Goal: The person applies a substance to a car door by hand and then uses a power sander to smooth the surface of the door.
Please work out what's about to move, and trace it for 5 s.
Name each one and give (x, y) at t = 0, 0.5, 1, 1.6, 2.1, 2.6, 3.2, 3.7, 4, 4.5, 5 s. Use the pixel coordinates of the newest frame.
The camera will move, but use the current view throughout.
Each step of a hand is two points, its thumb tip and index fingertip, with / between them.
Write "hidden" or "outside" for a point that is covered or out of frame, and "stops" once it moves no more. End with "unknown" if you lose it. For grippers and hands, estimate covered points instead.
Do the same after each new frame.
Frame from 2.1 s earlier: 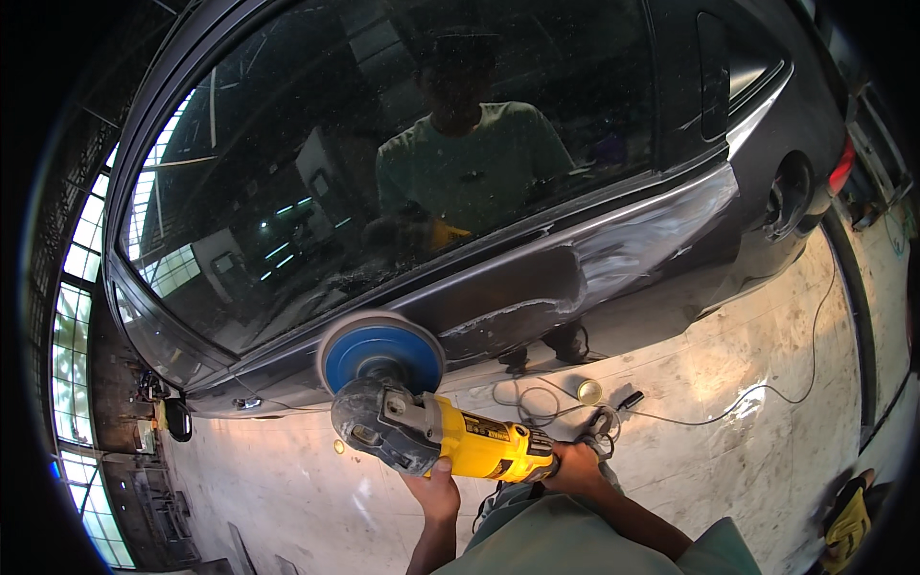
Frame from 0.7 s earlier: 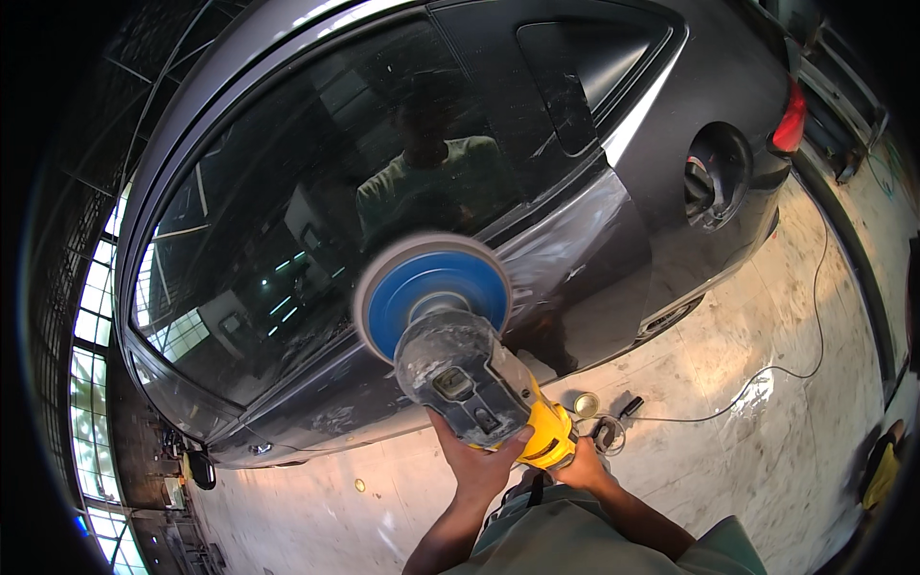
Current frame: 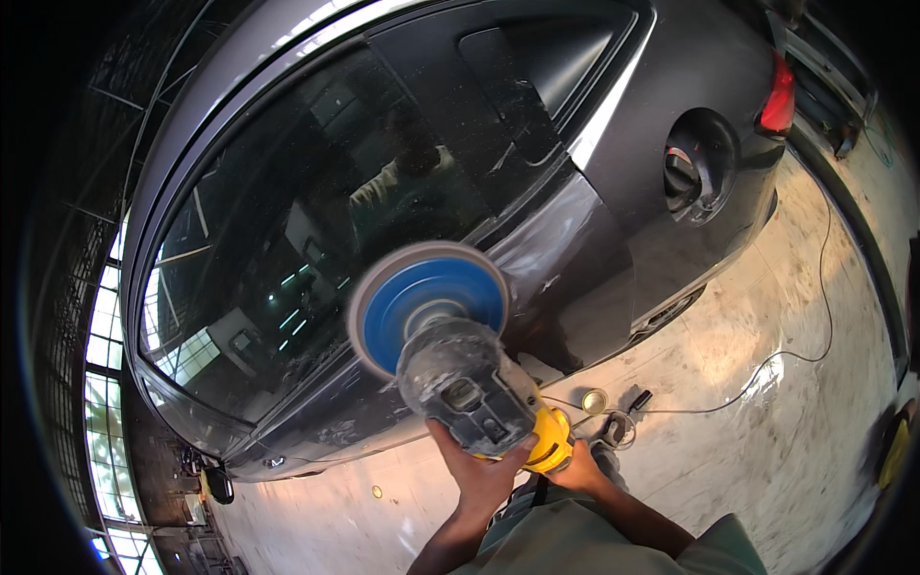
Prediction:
yellow power sander with blue disc: (476, 385) (433, 421) (447, 412) (481, 378) (487, 386) (439, 448) (457, 442) (492, 406) (447, 442) (383, 478) (370, 483)
left hand: (527, 437)/(447, 398) (456, 454)/(412, 431) (485, 451)/(420, 423) (534, 430)/(455, 397) (536, 437)/(456, 400) (457, 478)/(423, 458) (470, 481)/(434, 457) (508, 470)/(450, 437) (459, 484)/(423, 463) (379, 494)/(364, 484) (366, 496)/(352, 485)
right hand: (538, 466)/(539, 448) (534, 476)/(535, 459) (542, 475)/(543, 459) (548, 467)/(548, 450) (554, 470)/(556, 447) (534, 485)/(537, 471) (540, 494)/(543, 479) (547, 491)/(552, 471) (521, 497)/(521, 483) (458, 490)/(457, 476) (449, 497)/(446, 478)

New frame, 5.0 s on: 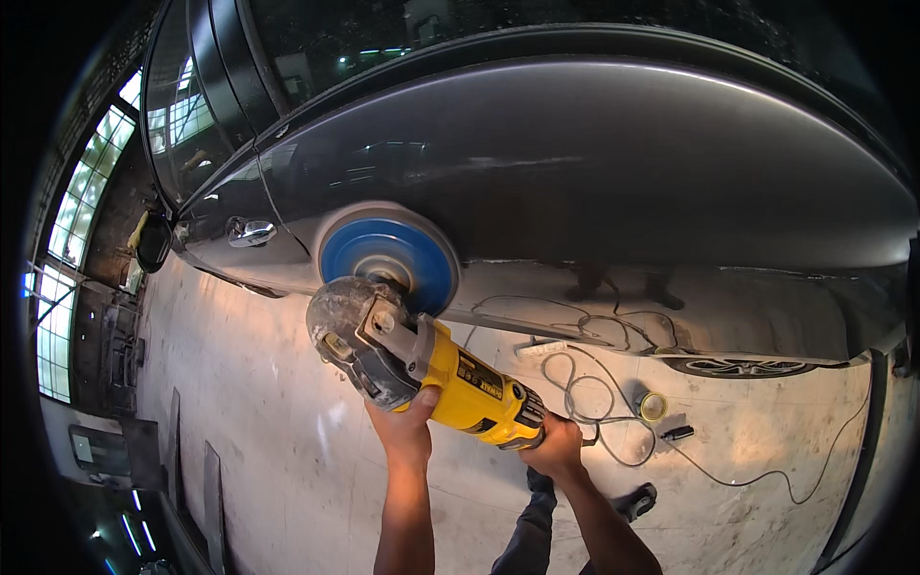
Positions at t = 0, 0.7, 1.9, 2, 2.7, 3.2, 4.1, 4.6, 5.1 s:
yellow power sander with blue disc: (417, 356) (623, 331) (527, 367) (544, 365) (801, 309) (512, 316) (402, 297) (722, 262) (503, 251)
left hand: (435, 387)/(396, 344) (708, 447)/(643, 379) (602, 431)/(529, 371) (625, 434)/(549, 372) (846, 424)/(829, 341) (607, 398)/(556, 350) (451, 346)/(411, 300) (815, 395)/(766, 288) (617, 341)/(553, 267)
right hand: (518, 440)/(529, 409) (613, 477)/(636, 446) (594, 474)/(609, 440) (601, 477)/(617, 442) (694, 484)/(702, 468) (578, 442)/(593, 411) (531, 420)/(543, 379) (642, 461)/(656, 437) (552, 438)/(571, 401)

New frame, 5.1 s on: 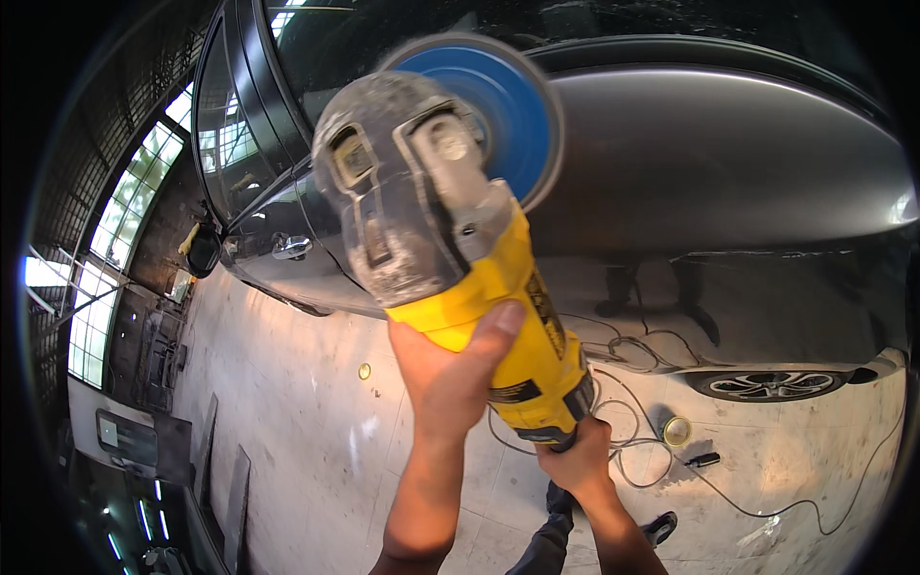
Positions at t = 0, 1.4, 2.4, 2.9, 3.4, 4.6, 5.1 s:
yellow power sander with blue disc: (467, 252) (320, 280) (461, 258) (715, 250) (689, 233) (550, 281) (715, 272)
left hand: (518, 304)/(474, 250) (295, 284)/(313, 273) (492, 295)/(464, 250) (840, 329)/(794, 234) (820, 336)/(729, 205) (647, 362)/(588, 303) (770, 418)/(700, 296)
right hand: (535, 436)/(555, 402) (430, 409)/(437, 364) (537, 474)/(562, 427) (644, 498)/(668, 450) (622, 487)/(632, 461) (591, 456)/(609, 422) (630, 450)/(666, 408)

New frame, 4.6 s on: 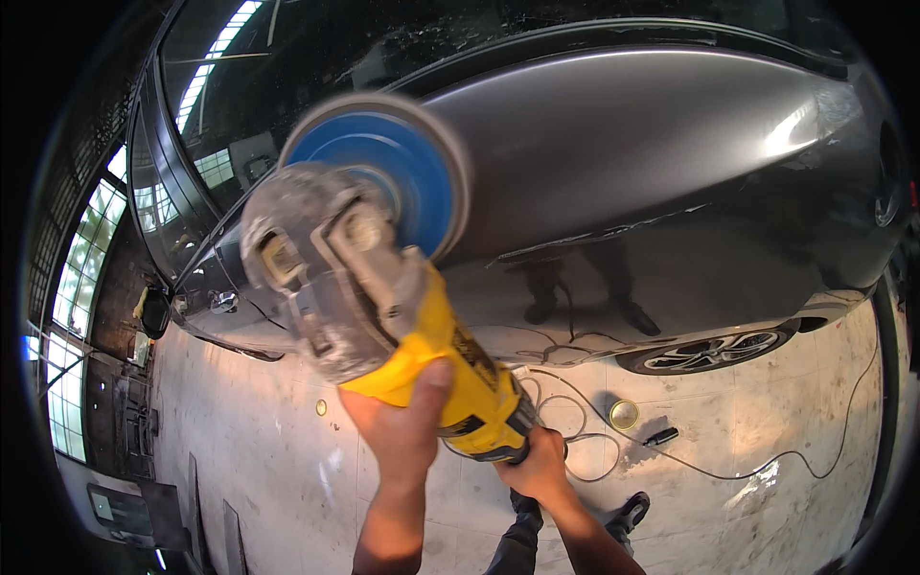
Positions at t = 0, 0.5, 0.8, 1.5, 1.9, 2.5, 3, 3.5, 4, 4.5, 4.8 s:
yellow power sander with blue disc: (395, 302) (559, 263) (462, 297) (328, 368) (307, 368) (312, 367) (401, 297) (287, 348) (348, 382) (638, 304) (809, 243)
left hand: (442, 362)/(397, 319) (620, 403)/(500, 294) (530, 415)/(456, 351) (336, 391)/(316, 369) (309, 383)/(303, 369) (316, 382)/(310, 369) (418, 392)/(364, 343) (280, 364)/(281, 349) (344, 407)/(337, 382) (731, 381)/(680, 331) (888, 290)/(833, 226)
right hand: (491, 452)/(503, 419) (527, 443)/(557, 399) (495, 449)/(510, 415) (426, 438)/(429, 407) (407, 418)/(408, 392) (425, 427)/(425, 404) (441, 442)/(457, 409) (393, 405)/(395, 381) (461, 464)/(467, 436) (670, 493)/(682, 460) (781, 486)/(779, 457)

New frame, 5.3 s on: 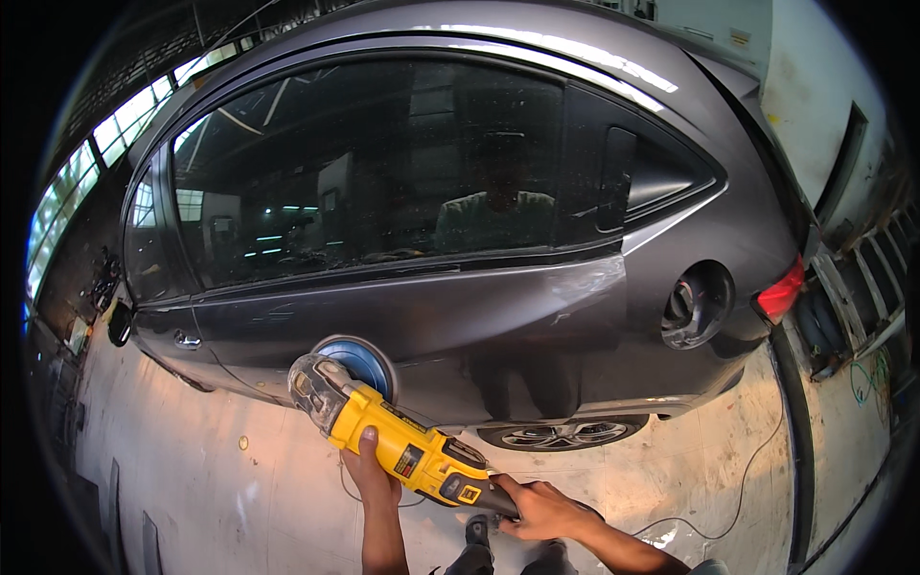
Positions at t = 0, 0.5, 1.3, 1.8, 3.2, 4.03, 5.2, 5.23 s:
yellow power sander with blue disc: (381, 428) (481, 410) (612, 359) (652, 340) (724, 315) (546, 370) (660, 325) (661, 324)
left hand: (372, 429)/(361, 411) (433, 412)/(432, 390) (564, 361)/(539, 351) (588, 358)/(571, 336) (677, 338)/(656, 318) (471, 411)/(477, 378) (652, 363)/(618, 347) (655, 361)/(620, 345)
right hand: (505, 522)/(498, 478) (647, 481)/(608, 428) (760, 415)/(710, 367) (786, 384)/(738, 344) (832, 348)/(798, 308) (735, 388)/(675, 345) (829, 311)/(780, 285) (830, 311)/(782, 285)

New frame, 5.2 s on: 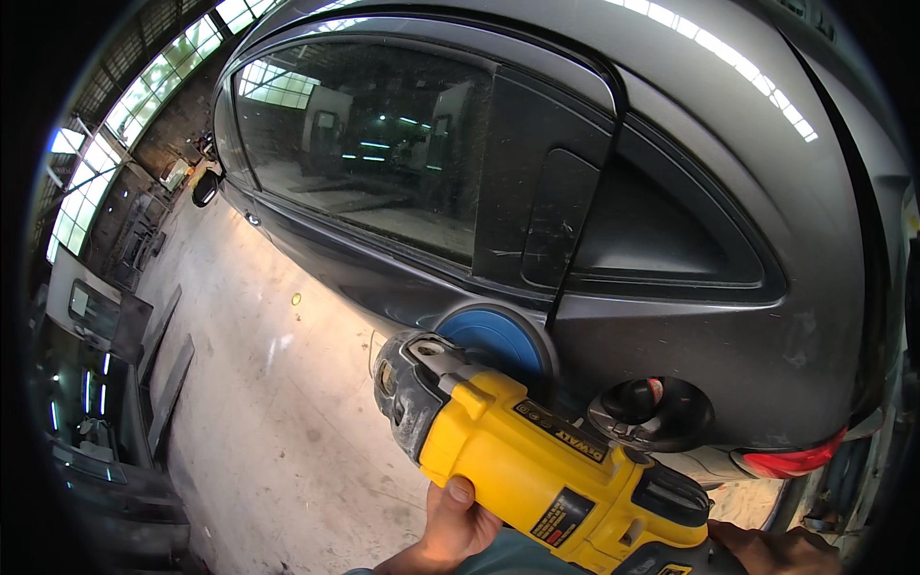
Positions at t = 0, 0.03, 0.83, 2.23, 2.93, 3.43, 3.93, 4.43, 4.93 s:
yellow power sander with blue disc: (510, 453) (514, 453) (478, 433) (433, 412) (494, 438) (513, 439) (411, 393) (413, 393) (449, 407)
left hand: (450, 481)/(485, 431) (453, 482)/(488, 432) (417, 456)/(453, 417) (376, 433)/(412, 402) (426, 471)/(462, 427) (468, 488)/(494, 430) (375, 415)/(399, 381) (379, 419)/(401, 384) (420, 444)/(438, 401)
right hand: outside/(717, 524) outside/(720, 525) outside/(699, 501) (642, 567)/(610, 481) outside/(704, 511) outside/(722, 518) (585, 541)/(562, 466) (591, 539)/(569, 468) (633, 563)/(619, 491)

